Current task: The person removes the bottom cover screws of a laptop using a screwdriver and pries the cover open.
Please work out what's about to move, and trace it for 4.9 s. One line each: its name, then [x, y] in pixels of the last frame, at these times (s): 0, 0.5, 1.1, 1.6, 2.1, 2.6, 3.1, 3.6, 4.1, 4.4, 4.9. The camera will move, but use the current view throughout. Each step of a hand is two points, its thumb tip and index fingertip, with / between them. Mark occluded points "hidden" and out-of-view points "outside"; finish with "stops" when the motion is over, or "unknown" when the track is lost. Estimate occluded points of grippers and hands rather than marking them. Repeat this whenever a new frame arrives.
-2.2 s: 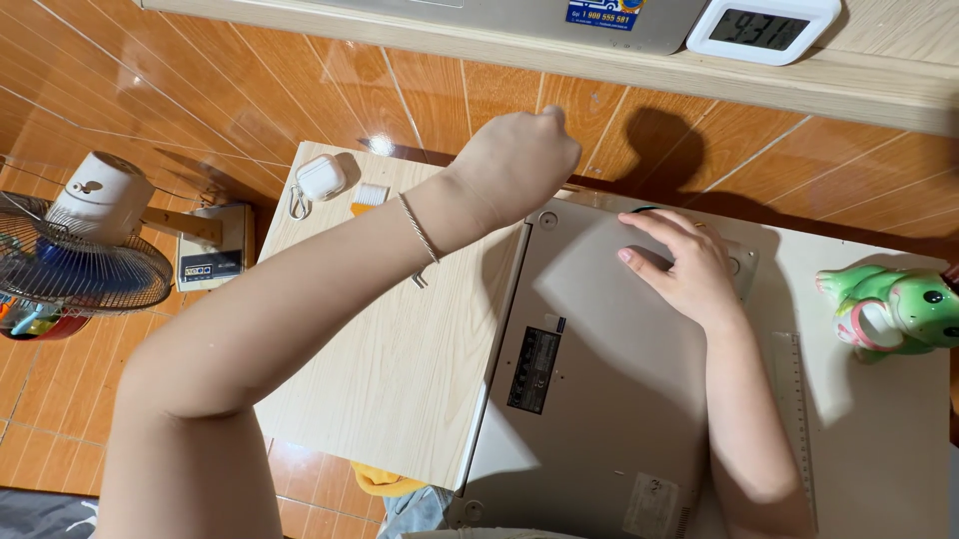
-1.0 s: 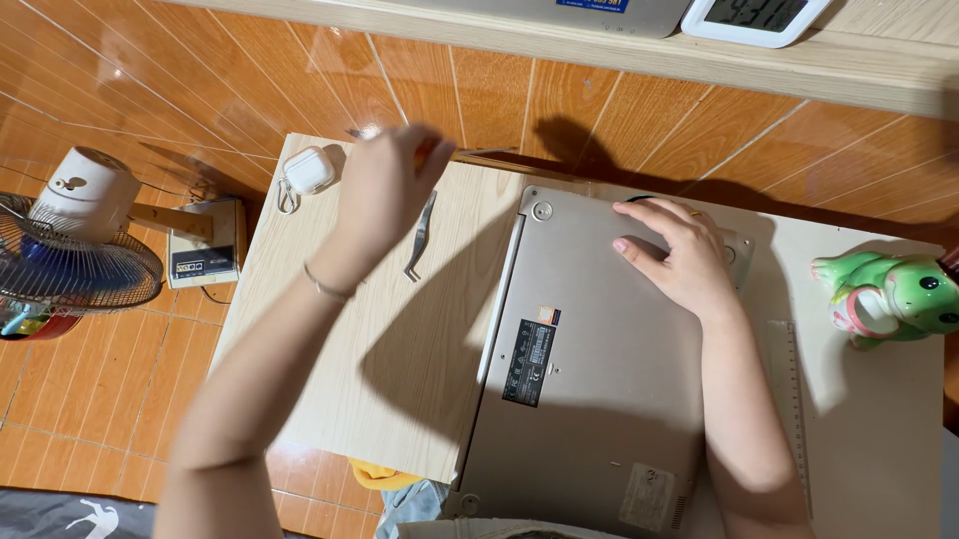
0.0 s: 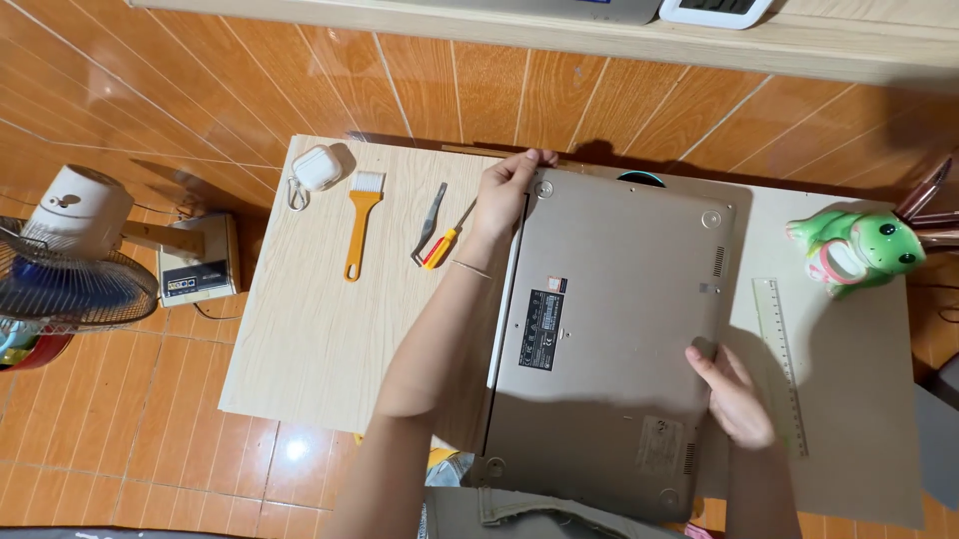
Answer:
silver ASUS laptop: [611, 341] [681, 307] [582, 290] [592, 352] [572, 340] [572, 353] [577, 357] [570, 347] [589, 359] [597, 371] [590, 383]
left hand: [530, 150]/[551, 157] [499, 157]/[525, 157] [476, 191]/[494, 183] [495, 200]/[513, 171] [479, 177]/[496, 181] [476, 186]/[488, 193] [480, 184]/[491, 195] [471, 179]/[483, 196] [464, 180]/[484, 190] [439, 134]/[477, 130] [628, 135]/[667, 164]
right hand: [701, 353]/[690, 346] [760, 332]/[762, 317] [644, 386]/[670, 333] [607, 430]/[598, 392] [537, 435]/[523, 397] [583, 228]/[575, 220] [515, 293]/[512, 271] [566, 446]/[562, 393] [588, 458]/[574, 433] [585, 474]/[570, 445] [574, 482]/[555, 456]

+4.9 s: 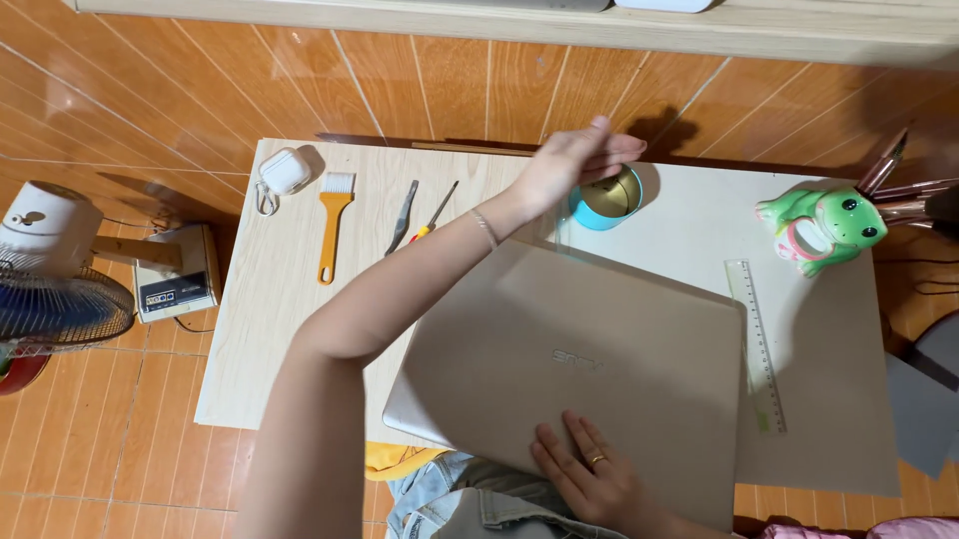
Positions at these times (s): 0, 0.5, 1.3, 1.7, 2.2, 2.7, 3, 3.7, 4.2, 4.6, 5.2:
silver ASUS laptop: [572, 367] [578, 369] [592, 361] [519, 407] [356, 285] [469, 228] [489, 222] [539, 299] [557, 308] [564, 311] [564, 311]
yellow and red screwdriver: [430, 223] [430, 223] [430, 223] [430, 223] [430, 223] [430, 223] [430, 223] [430, 223] [430, 223] [430, 223] [401, 212]
grey curved tweezers: [403, 219] [403, 219] [403, 219] [403, 219] [403, 219] [403, 219] [403, 219] [403, 219] [403, 219] [403, 219] [386, 208]
teal round tin: [605, 198] [605, 198] [605, 198] [605, 198] [605, 198] [605, 198] [648, 199] [730, 202] stops
left hand: [596, 118]/[637, 145] [637, 176]/[641, 137] [440, 344]/[449, 317] [407, 273]/[439, 271] [252, 141]/[305, 104] [245, 134]/[301, 121] [323, 103]/[344, 127] [468, 162]/[468, 181] [489, 213]/[475, 208] [416, 243]/[399, 214] [395, 238]/[393, 225]
right hand: [559, 465]/[540, 440] [559, 467]/[541, 441] [626, 459]/[592, 420] [605, 499]/[566, 480] [565, 494]/[579, 460] [640, 266]/[606, 242] [595, 199]/[611, 174] [711, 232]/[723, 216] [647, 294]/[664, 260] [595, 375]/[619, 312] [599, 406]/[625, 360]

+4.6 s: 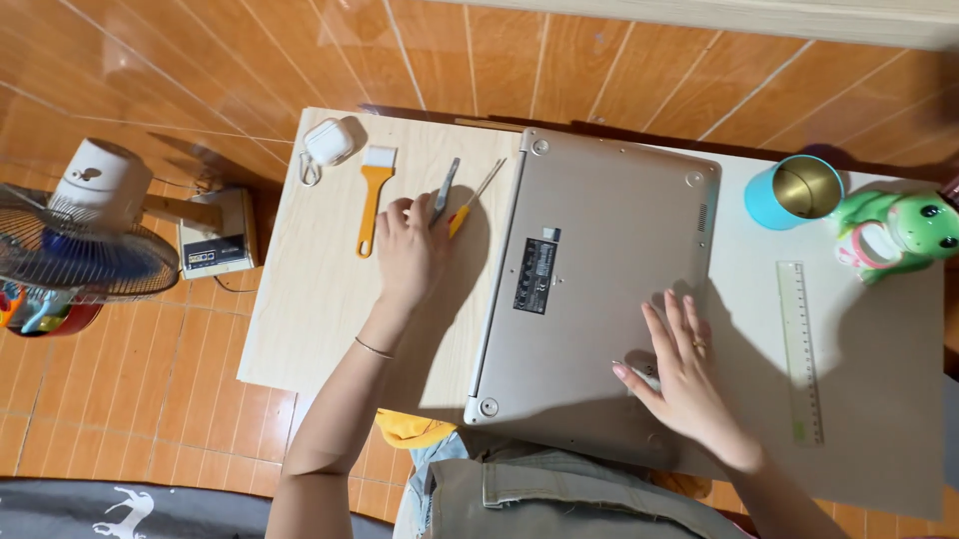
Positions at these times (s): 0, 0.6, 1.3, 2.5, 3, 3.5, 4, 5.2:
yellow and red screwdriver: [465, 210] [428, 194] [399, 208] stops
grey curved tweezers: [445, 192] [413, 189] [391, 195] stops
green frog-shaped brush holder: [896, 232] [896, 232] [896, 232] [901, 238] [877, 224] stops
left hand: [443, 226]/[428, 196] [422, 220]/[421, 207] [479, 279]/[477, 250] [467, 271]/[469, 252] stops
right hand: [619, 369]/[649, 305] [621, 400]/[652, 355] [902, 366]/[934, 357] [897, 252]/[879, 215] outside outside outside outside

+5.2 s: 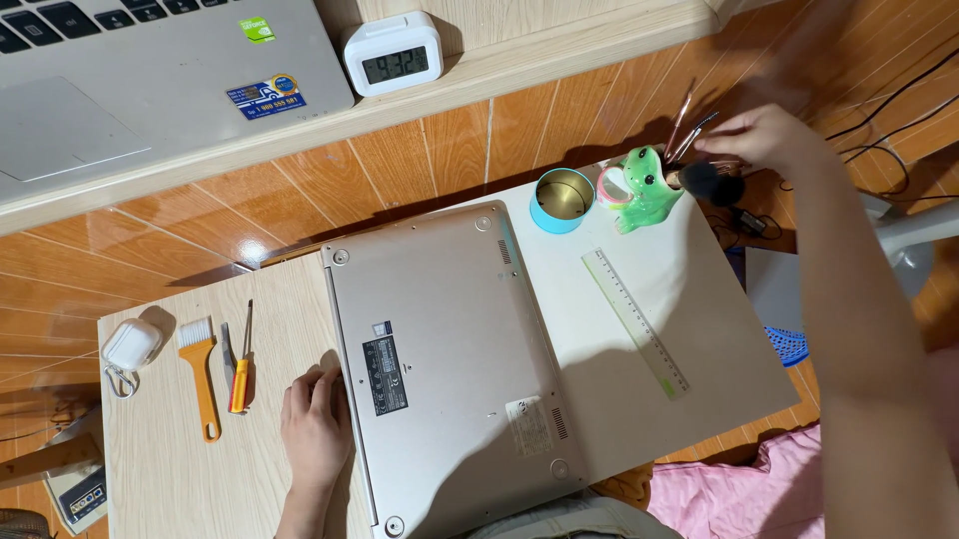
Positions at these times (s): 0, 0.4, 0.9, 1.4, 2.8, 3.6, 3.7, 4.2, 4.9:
silver ASUS laptop: [450, 367] [450, 367] [450, 367] [450, 367] [460, 348] [461, 360] [461, 359] [474, 354] [442, 364]
yellow and black screwdriver: [698, 130] [696, 137] [704, 141] [733, 109] [325, 339] [387, 416] [409, 421] [282, 377] [293, 454]
left hand: [336, 390]/[332, 371] [336, 388]/[333, 370] [339, 387]/[334, 368] [340, 384]/[336, 367] [350, 343]/[346, 351] [411, 432]/[391, 421] [430, 436]/[409, 415] [310, 382]/[295, 382] [325, 450]/[306, 459]
right hand: [701, 146]/[703, 145] [700, 140]/[700, 141] [751, 101]/[739, 99] [826, 63]/[818, 67] [546, 378]/[553, 332] [495, 290]/[501, 262] [494, 284]/[500, 256] [575, 376]/[609, 328] [554, 378]/[574, 321]

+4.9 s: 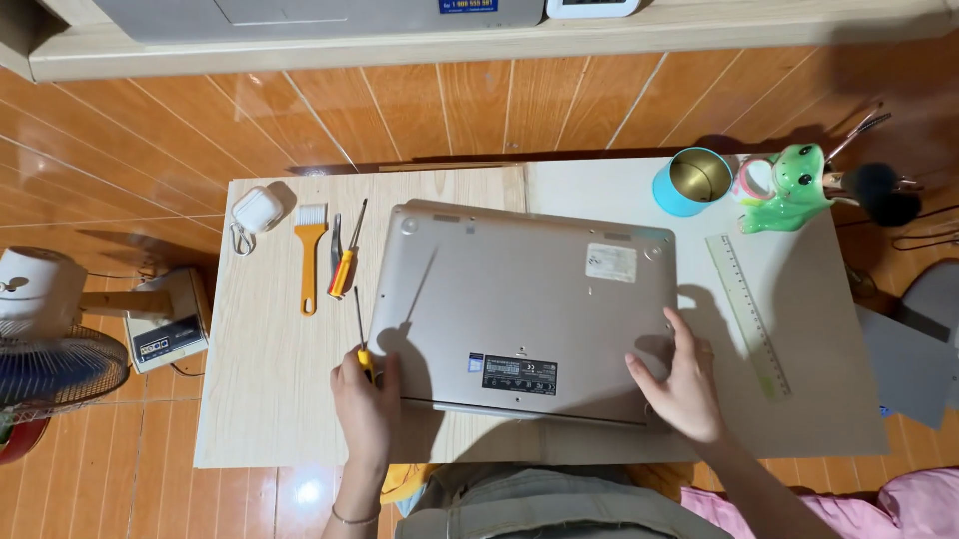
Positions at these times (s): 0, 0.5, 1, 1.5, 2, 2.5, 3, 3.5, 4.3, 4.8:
silver ASUS laptop: [527, 311] [514, 297] [514, 297] [514, 297] [514, 297] [514, 297] [527, 252] [534, 238] [527, 213] [519, 210]
yellow and black screwdriver: [364, 350] [351, 365] [347, 368] [359, 375] [381, 376] [385, 368] [405, 328] [417, 310] [371, 332] [394, 367]
teal round tin: [691, 181] [697, 175] [793, 264] [803, 268] [783, 260] stops
green frog-shaped brush holder: [782, 189] [782, 189] [782, 189] [782, 189] [786, 189] [791, 181] [762, 187] stops
left hand: [394, 357]/[373, 358] [387, 371]/[353, 357] [380, 369]/[350, 362] [415, 387]/[361, 375] [429, 413]/[371, 374] [429, 399]/[375, 366] [449, 357]/[396, 330] [460, 338]/[405, 311] [386, 342]/[369, 344] [389, 377]/[400, 369]
right hand: [633, 360]/[672, 312] [682, 210]/[697, 190] [774, 298]/[787, 288] [794, 279]/[832, 267] [776, 213]/[846, 208] [784, 207]/[834, 195] [578, 362]/[624, 272] [562, 338]/[563, 268] [529, 307]/[538, 239] [450, 309]/[442, 256]

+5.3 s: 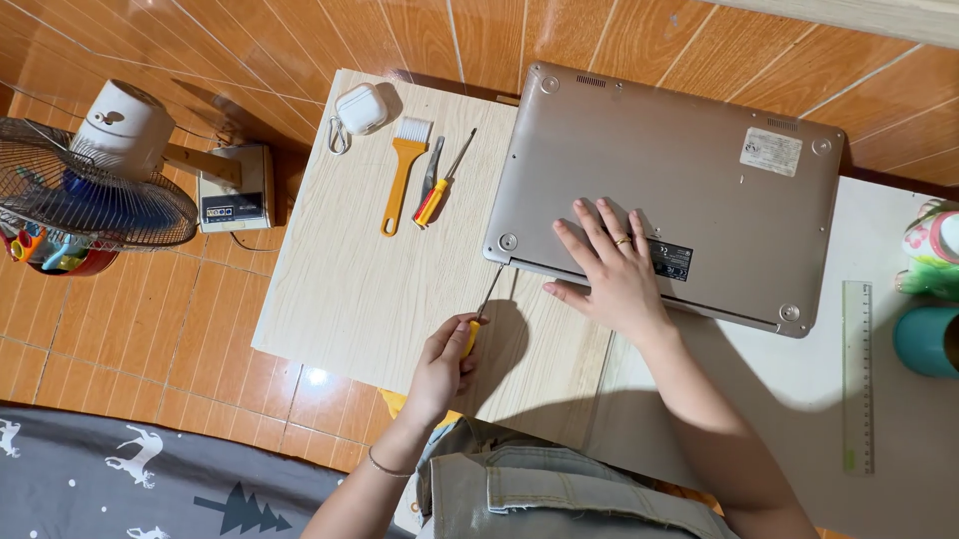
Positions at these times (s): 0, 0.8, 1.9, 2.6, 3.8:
left hand: [463, 324]/[487, 322] [465, 322]/[460, 313] [472, 317]/[467, 308] [472, 326]/[468, 316] [473, 333]/[475, 305]
right hand: [546, 287]/[559, 224] [557, 282]/[558, 227] [564, 280]/[560, 231] stops

